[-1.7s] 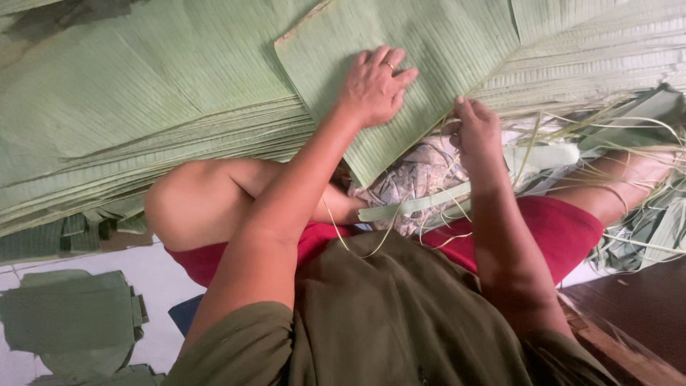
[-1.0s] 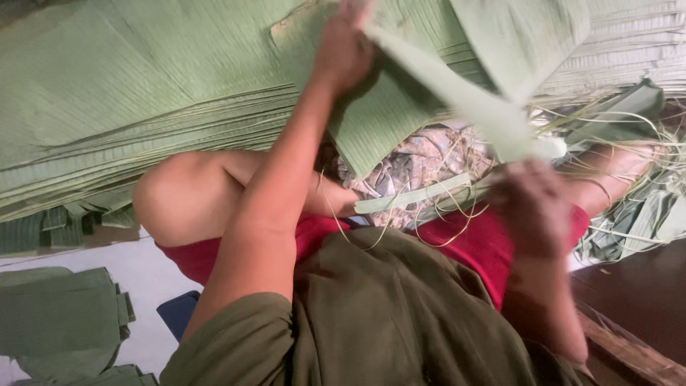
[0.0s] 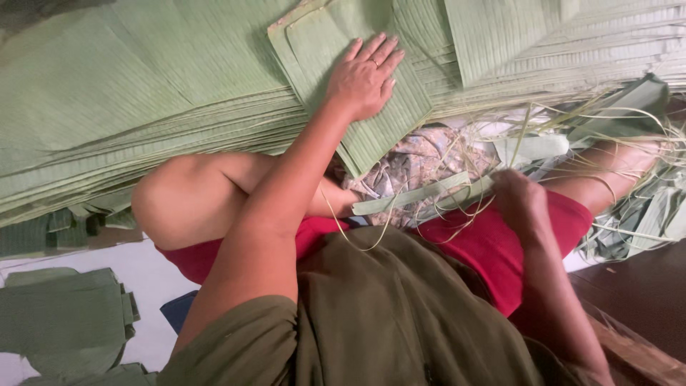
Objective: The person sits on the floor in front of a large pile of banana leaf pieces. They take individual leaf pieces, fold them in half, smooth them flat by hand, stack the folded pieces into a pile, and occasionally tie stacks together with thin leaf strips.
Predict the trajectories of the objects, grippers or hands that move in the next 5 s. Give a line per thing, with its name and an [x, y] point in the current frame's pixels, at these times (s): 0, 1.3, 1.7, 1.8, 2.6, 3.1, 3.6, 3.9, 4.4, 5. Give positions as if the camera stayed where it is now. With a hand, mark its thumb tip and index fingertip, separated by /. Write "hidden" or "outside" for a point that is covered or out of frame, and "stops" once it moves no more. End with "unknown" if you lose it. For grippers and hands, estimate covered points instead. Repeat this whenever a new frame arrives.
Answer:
stack of cut banana leaf pieces: [352, 86] [372, 81] [365, 82] [365, 82] [359, 76] [361, 74] [351, 65] [374, 59] [399, 59] [404, 28]
narrow dark green leaf strip: hidden hidden hidden hidden hidden [550, 26] [559, 9] stops
left hand: [390, 82]/[398, 51] [387, 55]/[386, 14] [382, 74]/[384, 41] [383, 74]/[385, 41] [404, 93]/[413, 65] [354, 82]/[336, 73] [323, 95]/[308, 100] [329, 78]/[314, 91] [340, 81]/[342, 94] [328, 75]/[327, 48]
right hand: [494, 179]/[491, 175] [388, 180]/[384, 184] [473, 185]/[474, 192] [520, 182]/[528, 181] [446, 81]/[448, 82] [556, 75]/[580, 51] [403, 83]/[417, 78] [411, 88]/[422, 78] [434, 93]/[435, 84] [430, 62]/[421, 52]

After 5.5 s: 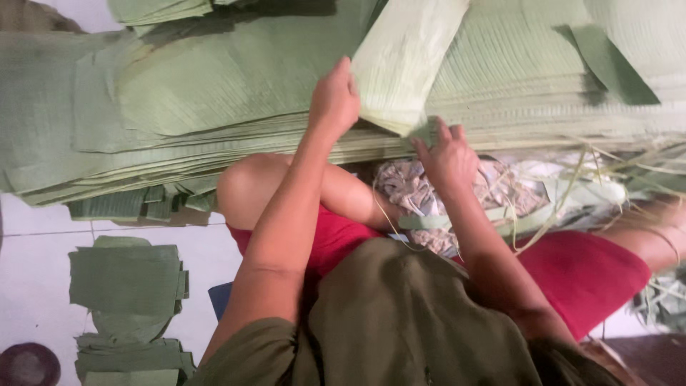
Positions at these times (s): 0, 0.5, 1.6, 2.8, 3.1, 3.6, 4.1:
stack of cut banana leaf pieces: [407, 62] hidden outside stops
narrow dark green leaf strip: [615, 66] [615, 66] [588, 64] outside hidden hidden hidden
narrow dark green leaf strip: [424, 131] [408, 101] [606, 59] outside hidden hidden hidden
banana leaf with brown edge: [311, 59] [311, 59] [311, 59] [311, 59] [311, 59] [403, 14] [544, 100]
right hand: [419, 139]/[438, 119] [436, 142]/[443, 138] [632, 101]/[630, 102] outside outside [522, 86]/[517, 97] outside

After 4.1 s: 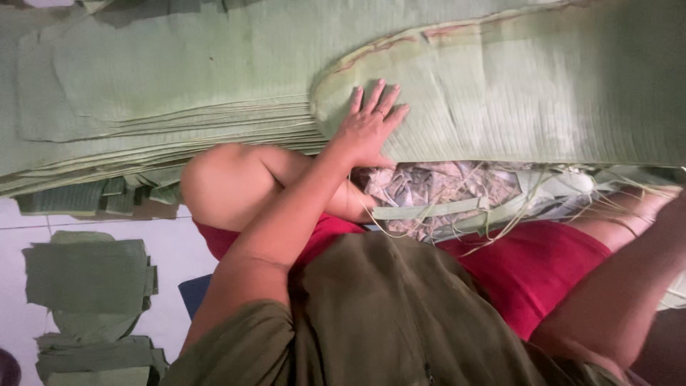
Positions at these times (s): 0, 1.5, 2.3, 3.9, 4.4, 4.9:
banana leaf with brown edge: [514, 91] [562, 81] [578, 83] [528, 98] [530, 105] [510, 91]
left hand: [389, 166]/[406, 107] [405, 119]/[392, 101] [347, 59]/[352, 62] unknown
right hand: outside [499, 136]/[501, 145] [525, 134]/[510, 142] [461, 153]/[453, 155] [450, 154]/[434, 167] [500, 145]/[492, 151]

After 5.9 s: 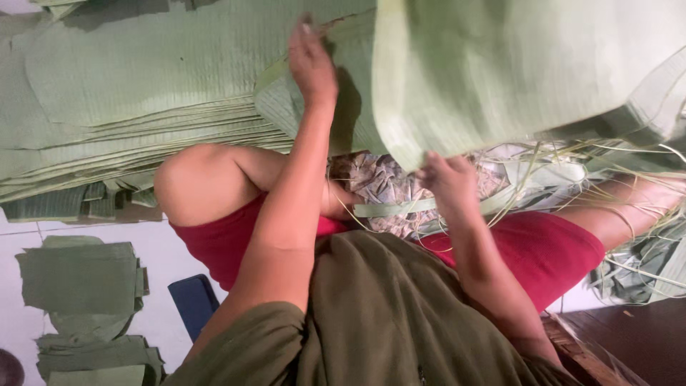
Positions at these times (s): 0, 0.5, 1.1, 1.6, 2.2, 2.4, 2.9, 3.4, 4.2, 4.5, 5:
banana leaf with brown edge: [514, 70] [478, 63] [517, 77] [503, 77] [462, 66] [464, 70] [545, 80] [474, 84] [452, 70] [510, 74] [469, 87]
left hand: [312, 29]/[310, 11] [411, 105]/[419, 79] [415, 108]/[409, 79] [349, 37]/[346, 16] [419, 106]/[429, 82] [418, 107]/[427, 83] [423, 108]/[426, 75] [355, 30]/[347, 22] [416, 104]/[426, 81] [419, 103]/[424, 72] [365, 46]/[369, 19]
right hand: [434, 154]/[430, 168] [467, 127]/[460, 130] [527, 158]/[519, 152] [466, 172]/[466, 182] [458, 131]/[450, 135] [487, 111]/[480, 116] [551, 166]/[546, 161] [436, 175]/[433, 186] [480, 117]/[473, 125] [520, 160]/[515, 160] [453, 181]/[447, 190]

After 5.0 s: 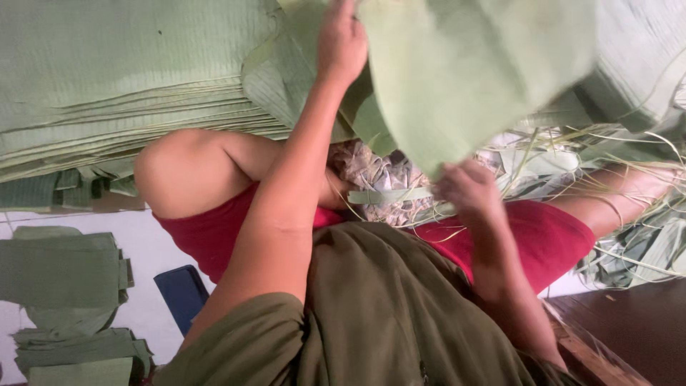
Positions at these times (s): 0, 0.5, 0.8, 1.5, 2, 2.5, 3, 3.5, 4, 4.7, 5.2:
banana leaf with brown edge: [472, 70] [419, 59] [418, 61] [381, 81] [396, 64] [400, 62] [416, 71] [385, 71] [365, 70] [402, 84] [482, 42]
left hand: [362, 23]/outside [412, 87]/[427, 64] [409, 88]/[422, 66] [422, 81]/[424, 47] [371, 66]/[371, 52] [359, 73]/[357, 77] [372, 75]/[377, 68] [359, 98]/[353, 100] [336, 89]/[326, 99] [351, 80]/[326, 72] [354, 77]/[360, 49]
right hand: [452, 168]/[445, 178] [443, 123]/[433, 128] [463, 91]/[457, 96] [614, 182]/[604, 162] [440, 177]/[437, 174] [521, 130]/[509, 129] [474, 113]/[476, 119] [565, 91]/[579, 76] [415, 79]/[437, 67] [427, 109]/[425, 104] [435, 84]/[451, 62]

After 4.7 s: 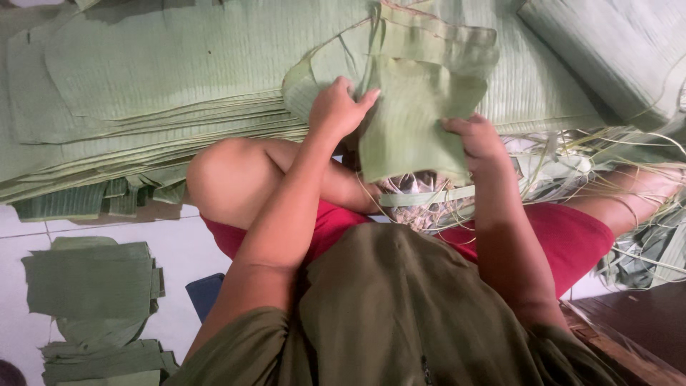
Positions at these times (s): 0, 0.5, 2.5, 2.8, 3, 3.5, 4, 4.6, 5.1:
banana leaf with brown edge: [423, 96] [502, 55] hidden outside hidden hidden hidden hidden hidden
long pale banana leaf: [531, 86] [531, 86] [531, 86] [531, 86] [531, 86] [531, 86] [481, 67] [546, 70] [457, 63]
left hand: [373, 95]/[348, 89] [381, 91]/[387, 65] unknown
right hand: [445, 120]/[442, 115] [453, 96]/[467, 77] [489, 150]/[487, 148] [411, 164]/[403, 165] [401, 154]/[390, 159] [445, 143]/[436, 144] [468, 107]/[463, 115] [539, 138]/[523, 153] [377, 169]/[371, 175]

